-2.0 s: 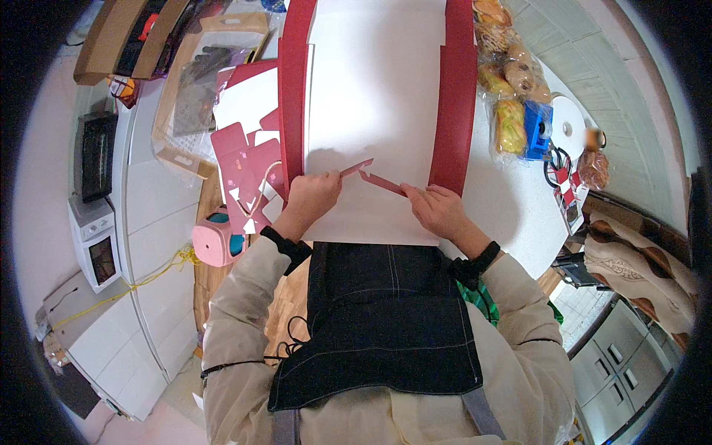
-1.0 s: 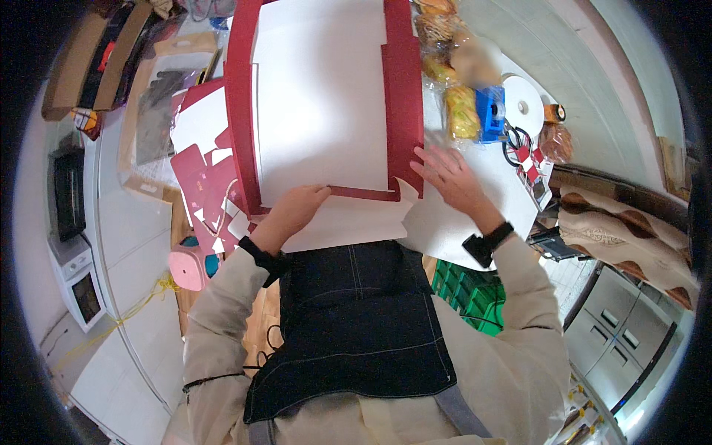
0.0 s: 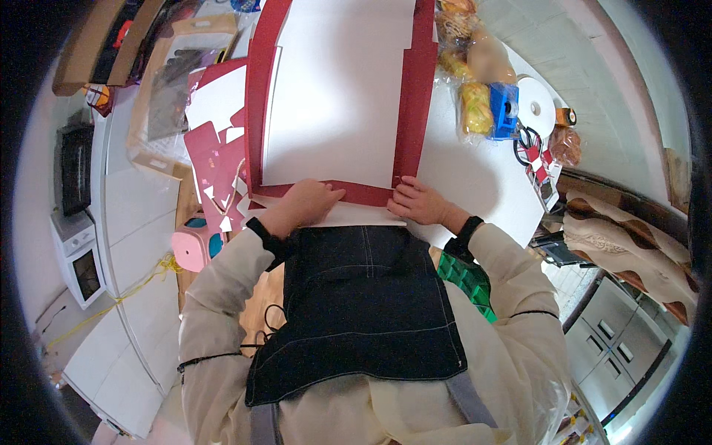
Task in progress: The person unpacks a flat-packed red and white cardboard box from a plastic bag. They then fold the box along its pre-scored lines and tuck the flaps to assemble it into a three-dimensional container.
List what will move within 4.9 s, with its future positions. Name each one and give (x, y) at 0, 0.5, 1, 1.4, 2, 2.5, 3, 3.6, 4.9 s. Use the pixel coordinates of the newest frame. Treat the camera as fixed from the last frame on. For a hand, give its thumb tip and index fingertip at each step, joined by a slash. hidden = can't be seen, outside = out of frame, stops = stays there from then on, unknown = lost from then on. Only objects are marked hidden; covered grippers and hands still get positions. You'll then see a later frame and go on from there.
large red and white cardboard box: (337, 91) (329, 93) (328, 74) (321, 78) (318, 77) (320, 71) (328, 66) (315, 63) (310, 65)
left hand: (328, 208)/(340, 190) (308, 218)/(327, 203) (325, 178)/(326, 161) (308, 192)/(336, 166) (314, 192)/(328, 163) (308, 186)/(318, 163) (303, 190)/(318, 161) (310, 179)/(326, 139) (345, 171)/(344, 142)
right hand: (399, 210)/(391, 202) (395, 208)/(385, 200) (388, 178)/(388, 167) (389, 167)/(390, 155) (403, 154)/(412, 152) (403, 155)/(411, 152) (390, 166)/(400, 163) (383, 176)/(390, 144) (371, 172)/(363, 132)

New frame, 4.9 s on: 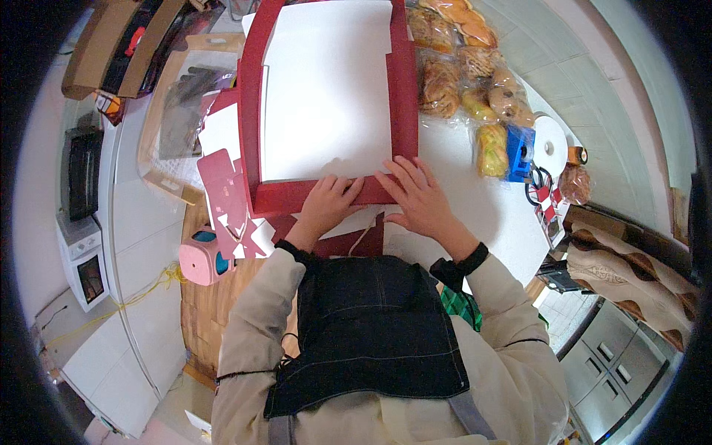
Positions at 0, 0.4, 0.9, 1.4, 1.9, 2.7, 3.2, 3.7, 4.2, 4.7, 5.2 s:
large red and white cardboard box: (328, 98) (327, 93) (330, 92) (328, 103) (328, 106) (333, 109) (332, 111) (334, 114) (337, 123) stops
left hand: (360, 207)/(360, 179) (367, 204)/(366, 178) (353, 214)/(357, 188) (361, 209)/(362, 188) (320, 214)/(318, 205) (349, 213)/(351, 204) (349, 213)/(352, 204) (354, 216)/(358, 207) (364, 220)/(364, 212) (367, 217)/(369, 209) (302, 228)/(302, 220)
right hand: (385, 212)/(380, 174) (329, 168)/(336, 177) (318, 181)/(326, 188) (372, 204)/(366, 190) (366, 209)/(368, 195) (402, 159)/(423, 138) (402, 183)/(419, 160) (411, 171)/(424, 157) (414, 162)/(425, 147) (403, 219)/(402, 208) (405, 211)/(403, 206)

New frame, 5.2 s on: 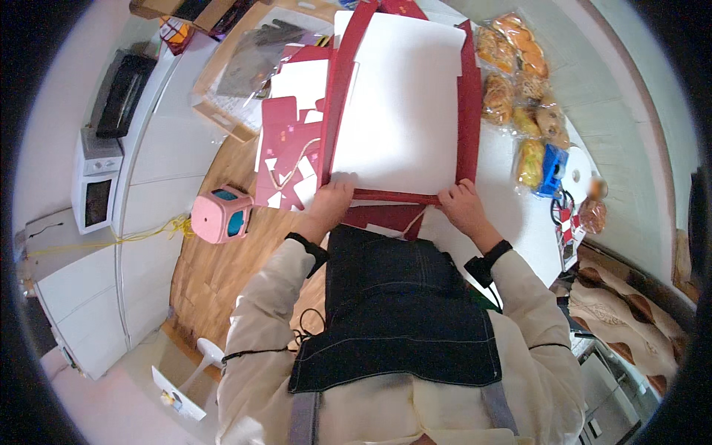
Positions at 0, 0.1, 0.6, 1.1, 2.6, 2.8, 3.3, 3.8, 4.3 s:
left hand: (343, 195)/(345, 187) (343, 195)/(346, 187) (378, 204)/(382, 196) (383, 208)/(389, 198) (316, 181)/(331, 181) (320, 183)/(334, 185) (316, 190)/(334, 192) (310, 198)/(338, 199) (324, 178)/(310, 149)
right hand: (444, 200)/(443, 196) (443, 202)/(442, 198) (466, 209)/(472, 195) (460, 204)/(467, 194) (404, 219)/(402, 211) (404, 216)/(403, 209) (410, 217)/(408, 209) (410, 218)/(409, 208) (457, 183)/(478, 168)

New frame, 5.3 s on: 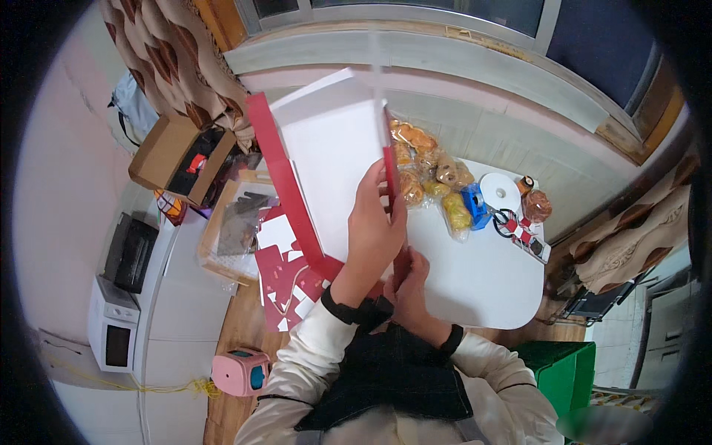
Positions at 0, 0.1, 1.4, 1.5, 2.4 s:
large red and white cardboard box: (336, 178) (339, 179) (392, 292) (394, 293) (404, 327)
left hand: (401, 199)/(381, 161) (390, 201)/(375, 163) (269, 262)/(282, 257) (270, 260)/(284, 253) (321, 270)/(328, 277)
right hand: (389, 278)/(412, 246) (382, 286)/(405, 249) (515, 239)/(510, 241) (511, 236)/(504, 240) (485, 297)/(464, 274)

